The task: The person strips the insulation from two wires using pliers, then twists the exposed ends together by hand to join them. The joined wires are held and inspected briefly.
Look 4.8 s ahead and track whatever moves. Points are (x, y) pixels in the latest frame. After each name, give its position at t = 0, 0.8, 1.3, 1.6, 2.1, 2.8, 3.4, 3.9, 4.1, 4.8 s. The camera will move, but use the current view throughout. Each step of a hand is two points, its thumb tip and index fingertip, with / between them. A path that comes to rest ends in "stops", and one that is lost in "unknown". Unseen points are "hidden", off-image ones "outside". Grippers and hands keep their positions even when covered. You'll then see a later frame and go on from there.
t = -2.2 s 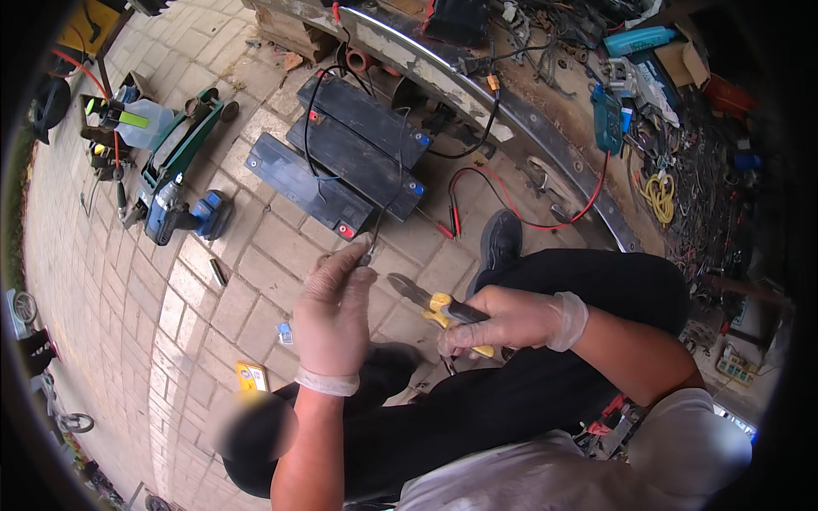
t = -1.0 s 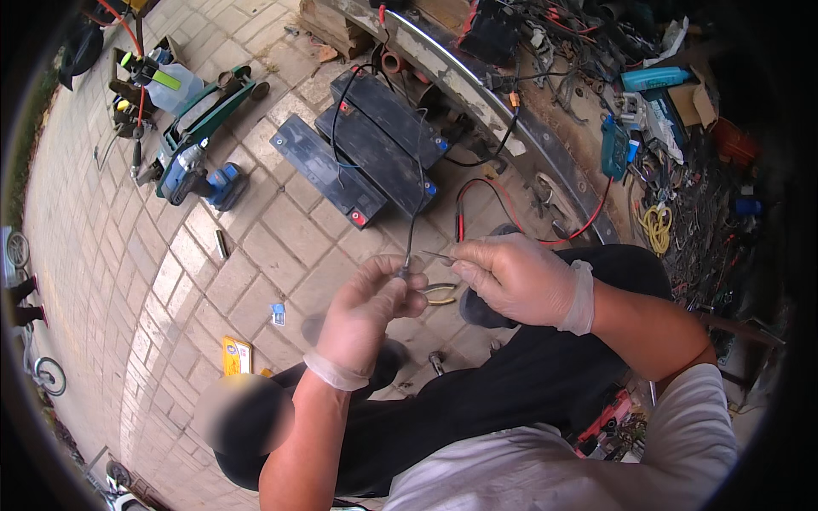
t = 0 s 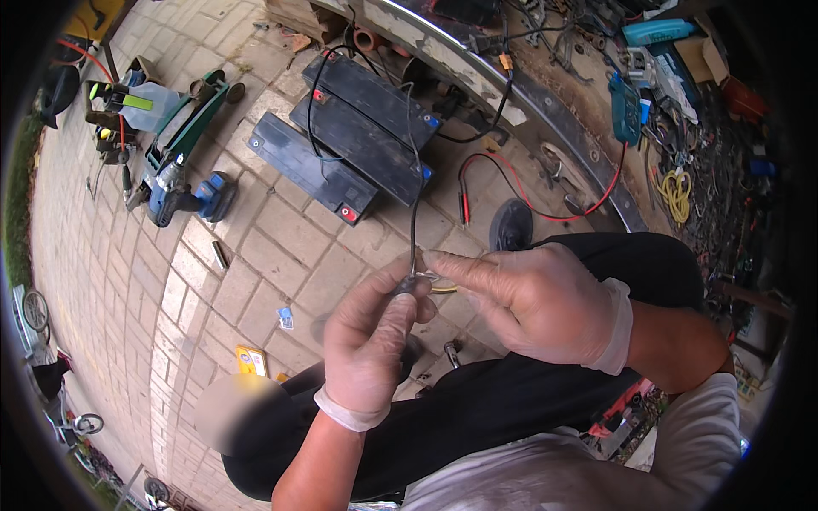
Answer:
small red-handled screwdriver: (432, 273) (429, 285) (429, 290) (430, 289) hidden hidden hidden (449, 273) (443, 283) (444, 286)
black cable with plug and exposed wires: (413, 236) (412, 243) (412, 244) (409, 245) (424, 247) (436, 247) (418, 237) (411, 234) (413, 235) (417, 238)
left hand: (409, 302)/(410, 264) (405, 310)/(409, 275) (406, 313)/(412, 279) (407, 318)/(416, 290) (424, 317)/(430, 300) (428, 320)/(436, 299) (406, 301)/(420, 280) (404, 301)/(415, 275) (405, 304)/(414, 278) (413, 313)/(417, 286)
right hand: (483, 292)/(439, 257) (469, 305)/(437, 277) (459, 305)/(428, 283) (465, 297)/(443, 282) (421, 294)/(431, 296) (438, 294)/(448, 333) (462, 264)/(481, 320) (457, 290)/(469, 293) (454, 300)/(470, 299) (454, 299)/(469, 301)

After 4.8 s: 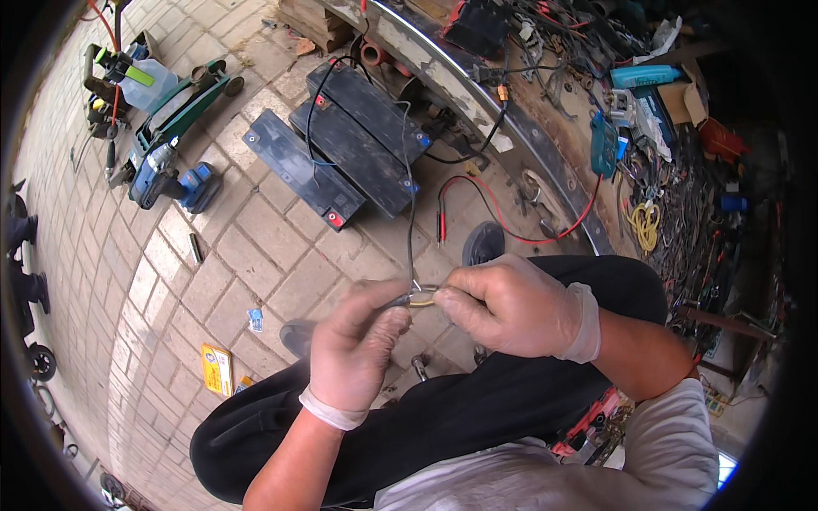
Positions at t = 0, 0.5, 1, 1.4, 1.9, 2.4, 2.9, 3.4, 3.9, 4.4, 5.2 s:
small red-handled screwdriver: (433, 289) (436, 287) (426, 289) hidden hidden hidden hidden hidden hidden hidden (412, 262)
black cable with plug and exposed wires: (410, 243) (412, 244) (402, 246) (409, 250) (414, 254) (418, 257) (418, 257) (415, 253) hidden hidden (386, 220)
left hand: (401, 313)/(406, 288) (397, 314)/(405, 290) (395, 311)/(406, 290) (388, 312)/(405, 294) (396, 319)/(414, 303) (401, 330)/(417, 304) (400, 323)/(426, 305) (403, 321)/(413, 299) (434, 275)/(429, 254) (438, 228)/(431, 226) (381, 303)/(399, 283)
right hand: (443, 300)/(455, 304) (441, 300)/(459, 305) (433, 301)/(448, 300) (428, 310)/(437, 313) (419, 329)/(410, 335) (423, 331)/(415, 327) (420, 330)/(418, 342) (421, 334)/(429, 308) (456, 242)/(469, 233) (466, 176)/(451, 171) (424, 279)/(431, 307)

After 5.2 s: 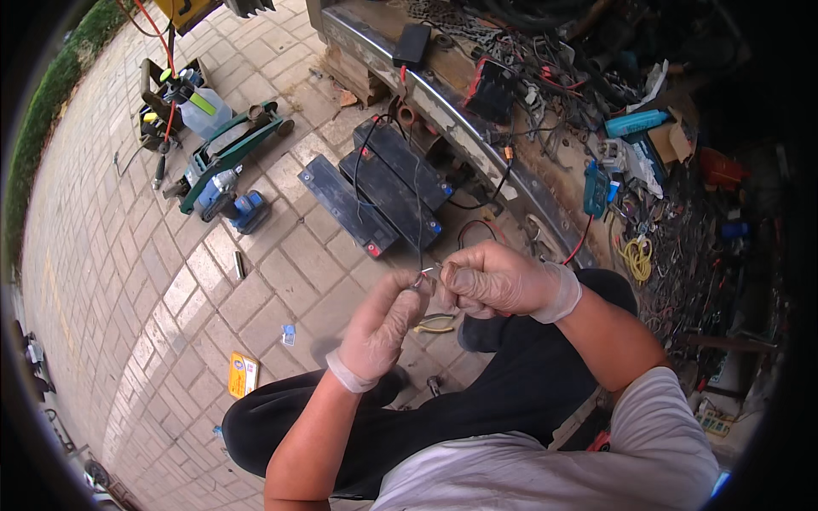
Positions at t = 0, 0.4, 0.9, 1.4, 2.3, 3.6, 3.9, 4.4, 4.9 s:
yellow-handled cutting pliers: (432, 323) (432, 323) (432, 323) (432, 323) (432, 323) hidden (432, 282) (477, 270) (471, 269)
small red-handled screwdriver: (437, 267) (480, 263) (483, 271) (497, 267) (494, 266) hidden hidden (410, 285) (410, 285)
black cable with plug and exposed wires: (421, 243) (439, 257) (456, 252) (453, 233) (452, 208) hidden hidden (420, 231) (424, 235)
left hand: (415, 296)/(426, 287) (440, 310)/(442, 294) (452, 304)/(455, 292) (435, 269)/(444, 281) (440, 259)/(454, 242) (457, 228)/(458, 209) (451, 218)/(448, 197) (421, 266)/(415, 242) (426, 285)/(422, 262)
right hand: (444, 275)/(447, 300) (450, 283)/(453, 289) (471, 282)/(475, 283) (461, 260)/(475, 273) (475, 209)/(464, 255) (409, 310)/(402, 290) (441, 307)/(432, 283) (494, 300)/(492, 279) (500, 291)/(485, 270)

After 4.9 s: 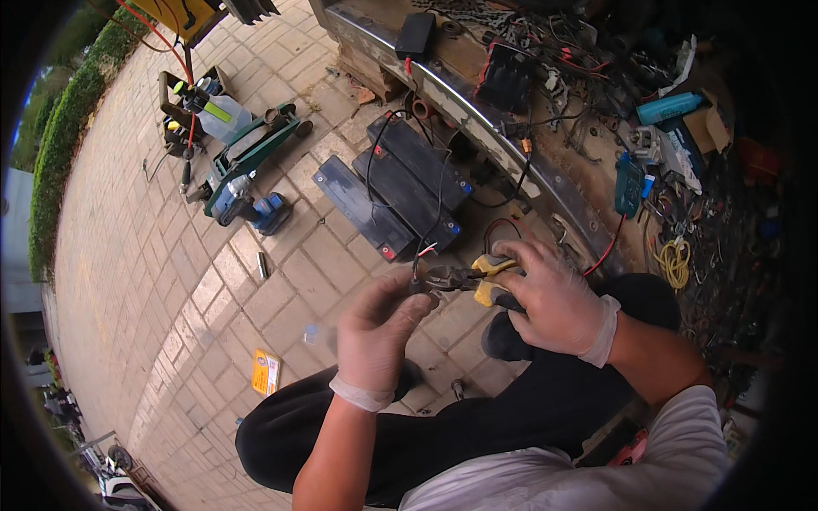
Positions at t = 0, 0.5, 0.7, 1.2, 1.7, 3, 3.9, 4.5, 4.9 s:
yellow-handled cutting pliers: (478, 278) (478, 276) (477, 284) (478, 293) (478, 302) (470, 298) stops
black cable with plug and exposed wires: (422, 243) (416, 243) (422, 249) (425, 256) (423, 261) (413, 258) (404, 255) stops
left hand: (422, 298)/(420, 272) (420, 294)/(406, 260) (422, 300)/(413, 274) (427, 308)/(416, 285) (422, 314)/(415, 291) (421, 305)/(409, 291) (414, 296)/(401, 285) (408, 298)/(399, 292) (408, 288)/(404, 273)
right hand: (510, 305)/(494, 280) (511, 305)/(493, 278) (516, 314)/(496, 284) (507, 314)/(504, 300) (502, 329)/(502, 312) (493, 329)/(495, 303) (478, 327)/(482, 296) (481, 335)/(491, 306) (478, 331)/(482, 299)

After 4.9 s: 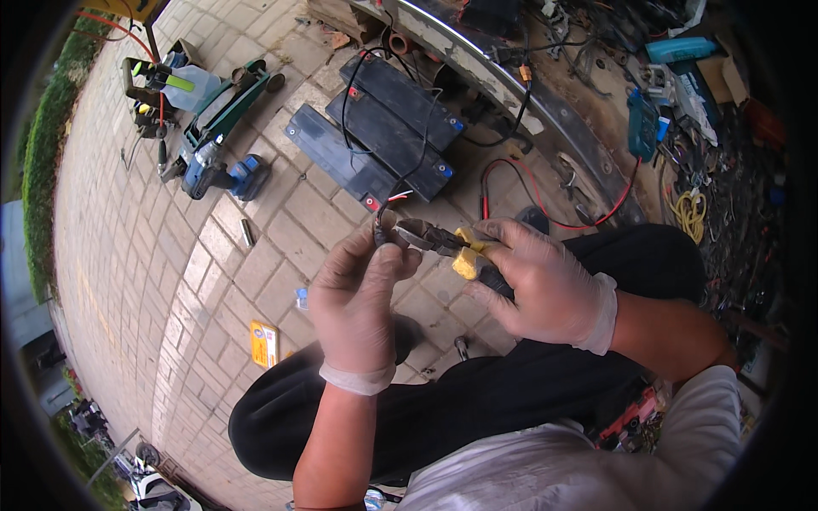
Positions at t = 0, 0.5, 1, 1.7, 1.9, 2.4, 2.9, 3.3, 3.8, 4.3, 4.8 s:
yellow-handled cutting pliers: (464, 252) (461, 246) (464, 253) (468, 265) (466, 246) (463, 246) (470, 259) (465, 246) (465, 257) (466, 285) (459, 249)
black cable with plug and exposed wires: (382, 208) (398, 210) (402, 215) (401, 216) (397, 213) (401, 214) (403, 216) (385, 219) (395, 221) (383, 221) (382, 218)
left hand: (389, 249)/(385, 230) (390, 251)/(390, 223) (391, 262)/(390, 229) (393, 259)/(392, 235) (385, 257)/(387, 230) (385, 257)/(385, 226) (393, 264)/(393, 236) (390, 262)/(404, 234) (396, 266)/(396, 230) (391, 268)/(400, 233) (393, 260)/(387, 229)
right hand: (479, 295)/(482, 256) (485, 286)/(484, 246) (493, 297)/(490, 254) (480, 301)/(491, 271) (486, 292)/(481, 250) (489, 285)/(484, 247) (494, 304)/(493, 266) (489, 288)/(483, 247) (495, 295)/(489, 257) (480, 338)/(470, 296) (487, 288)/(475, 247)

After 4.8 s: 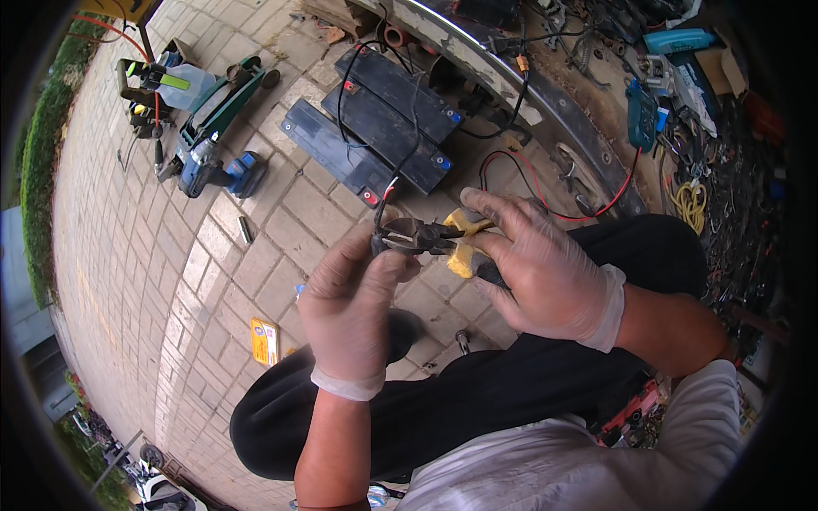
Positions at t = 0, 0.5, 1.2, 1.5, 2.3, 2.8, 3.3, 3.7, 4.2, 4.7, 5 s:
yellow-handled cutting pliers: (459, 241) (466, 256) (462, 240) (459, 243) (462, 270) (466, 277) (467, 266) (456, 262) (454, 257) (460, 276) (463, 239)
black cable with plug and exposed wires: (380, 211) (389, 214) (390, 207) (393, 207) (385, 208) (399, 205) (410, 202) (390, 203) (380, 200) stops
left hand: (392, 253)/(384, 222) (401, 263)/(384, 228) (401, 254)/(383, 220) (400, 259)/(379, 232) (392, 261)/(391, 230) (393, 260)/(392, 225) (396, 250)/(385, 207) (397, 250)/(392, 211) (384, 245)/(384, 232) (372, 246)/(392, 226) (374, 243)/(387, 226)
right hand: (488, 281)/(475, 239) (488, 295)/(483, 257) (482, 282)/(474, 240) (489, 285)/(477, 245) (470, 313)/(460, 279) (474, 329)/(462, 316) (475, 323)/(463, 301) (464, 306)/(457, 275) (461, 297)/(464, 266) (465, 319)/(458, 331) (473, 284)/(471, 244)

